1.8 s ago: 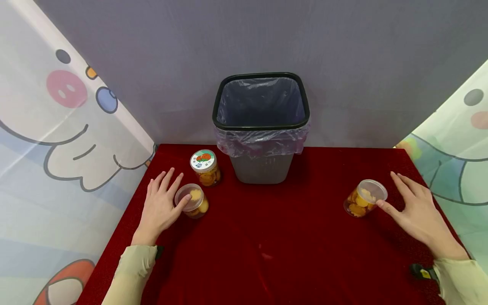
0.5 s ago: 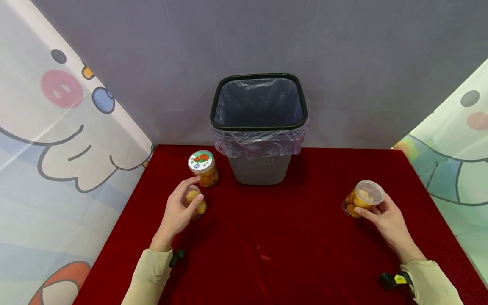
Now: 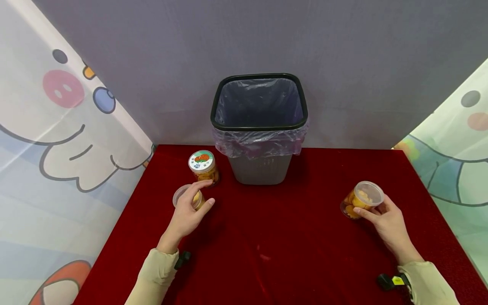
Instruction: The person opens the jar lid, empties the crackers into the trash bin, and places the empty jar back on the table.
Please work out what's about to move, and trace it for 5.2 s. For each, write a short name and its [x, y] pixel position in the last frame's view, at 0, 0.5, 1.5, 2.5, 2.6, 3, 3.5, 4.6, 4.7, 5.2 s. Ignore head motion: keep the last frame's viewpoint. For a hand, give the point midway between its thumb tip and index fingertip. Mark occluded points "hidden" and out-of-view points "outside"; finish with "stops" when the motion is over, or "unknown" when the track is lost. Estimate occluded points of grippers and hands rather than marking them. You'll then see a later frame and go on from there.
clear plastic jar of crackers: [360, 202] [350, 200] [312, 201] [287, 203] [285, 203] [282, 207] stops
clear round jar lid: [369, 193] [358, 192] [318, 192] [289, 195] [286, 196] [283, 200] stops
left hand: [210, 193] [218, 194] [240, 195] [267, 194] [269, 193] [277, 199] [283, 201] stops
right hand: [367, 202] [357, 201] [317, 199] [287, 202] [285, 203] [282, 209] stops

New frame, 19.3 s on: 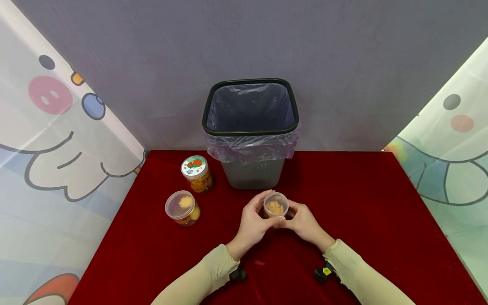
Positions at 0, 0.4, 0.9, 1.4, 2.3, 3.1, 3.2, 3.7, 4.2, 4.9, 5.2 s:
clear round jar lid: [276, 204] [276, 204] [276, 204] [276, 198] [243, 193] [248, 208] [247, 210] stops
left hand: [279, 206] [277, 206] [279, 206] [279, 201] [244, 194] [249, 211] [250, 213] [246, 209] [243, 202] [221, 174] [210, 150]

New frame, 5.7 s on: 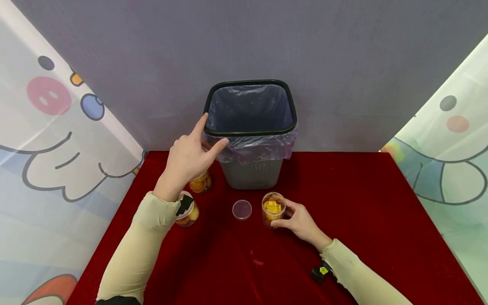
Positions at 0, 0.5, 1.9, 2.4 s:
clear plastic jar of crackers: [273, 209] [278, 206] [328, 114] [316, 93]
right hand: [273, 213] [279, 208] [327, 111] [314, 88]

